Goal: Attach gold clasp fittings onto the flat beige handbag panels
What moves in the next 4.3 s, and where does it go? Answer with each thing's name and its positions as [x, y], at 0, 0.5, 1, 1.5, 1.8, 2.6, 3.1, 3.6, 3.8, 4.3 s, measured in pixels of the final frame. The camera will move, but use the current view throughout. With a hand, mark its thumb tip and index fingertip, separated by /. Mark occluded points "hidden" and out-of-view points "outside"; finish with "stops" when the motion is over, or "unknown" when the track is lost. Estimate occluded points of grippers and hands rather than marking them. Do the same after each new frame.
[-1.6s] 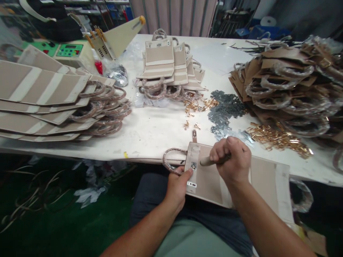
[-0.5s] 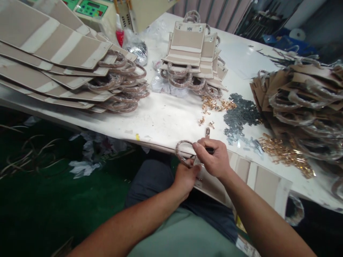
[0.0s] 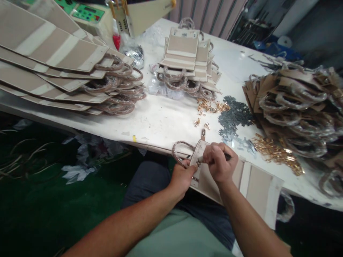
beige handbag panel with handles: [236, 180] [246, 187] [238, 182] [239, 181] [236, 178] [237, 179] [234, 184] [234, 182] [232, 181] [230, 184]
metal punch tool: [214, 158] [224, 156] [212, 156] [211, 155] [209, 155] [224, 142] [232, 136] [234, 134] [236, 134] [218, 138]
left hand: [200, 164]/[198, 166] [203, 166]/[199, 166] [185, 159]/[176, 145] [199, 160]/[205, 145] [198, 158]/[204, 142] [197, 160]/[205, 144] stops
right hand: [218, 144]/[220, 161] [212, 152]/[214, 159] [209, 156]/[208, 147] [208, 154]/[208, 148] [208, 154]/[207, 146] [208, 154]/[206, 148] [229, 136]/[226, 134] [230, 137]/[228, 137] [232, 136]/[230, 138] [213, 144]/[206, 143]

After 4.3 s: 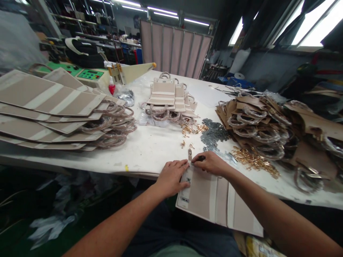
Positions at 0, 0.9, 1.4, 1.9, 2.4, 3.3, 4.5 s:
beige handbag panel with handles: [219, 200] [196, 174] [195, 182] [193, 191] [223, 207] [226, 203] hidden
metal punch tool: [201, 158] hidden hidden hidden [213, 157] [199, 148] [198, 153]
left hand: [189, 183]/[191, 164] [189, 192]/[191, 170] unknown

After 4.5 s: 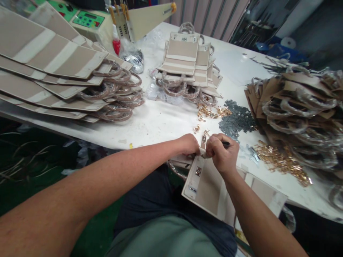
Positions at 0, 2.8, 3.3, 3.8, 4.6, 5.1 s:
beige handbag panel with handles: [46, 49] [33, 46] outside outside [172, 210] [165, 183]
metal punch tool: [219, 147] hidden hidden hidden [237, 245] [212, 220]

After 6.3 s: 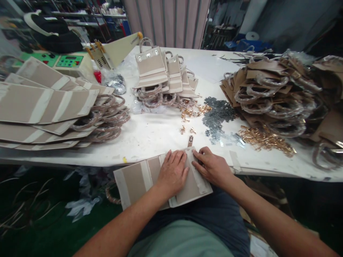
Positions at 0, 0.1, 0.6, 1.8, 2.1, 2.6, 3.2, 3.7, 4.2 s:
metal punch tool: hidden hidden hidden [217, 139] [216, 138] [220, 138] [218, 140] [229, 146] [236, 151]
right hand: [195, 162]/[192, 153] [195, 162]/[192, 152] [194, 161]/[191, 151] [213, 142]/[210, 139] [213, 142]/[210, 139] [216, 142]/[213, 139] [214, 144]/[211, 139] [217, 143]/[216, 141] [221, 141]/[220, 138]

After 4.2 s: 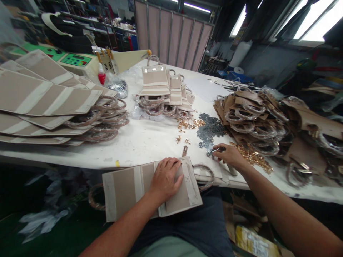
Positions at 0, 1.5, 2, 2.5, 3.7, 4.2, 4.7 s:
beige handbag panel with handles: [152, 190] [159, 197] [158, 196] [157, 195] [154, 188] stops
metal punch tool: [227, 163] [200, 170] hidden hidden [198, 174] stops
left hand: [181, 175]/[183, 162] [185, 185]/[182, 171] unknown
right hand: [214, 153]/[213, 150] [189, 171]/[190, 170] unknown

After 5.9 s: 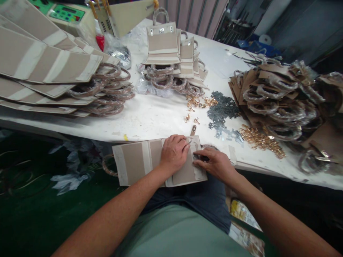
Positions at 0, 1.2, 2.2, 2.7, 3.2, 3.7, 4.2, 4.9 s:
metal punch tool: [204, 158] [202, 137] [207, 126] [207, 136] [207, 128] [197, 131] [202, 129] [203, 133]
left hand: [189, 146]/[189, 147] [191, 146]/[192, 141] [191, 141]/[191, 140] [192, 138]/[186, 139] [191, 137]/[186, 139] [189, 137]/[185, 140] [186, 138]/[187, 139] [187, 137]/[187, 138]
right hand: [197, 158]/[195, 152] [196, 140]/[196, 140] [200, 116]/[203, 130] [213, 116]/[212, 132] [206, 114]/[211, 130] [190, 124]/[196, 137] [204, 117]/[209, 132] [206, 121]/[211, 135]

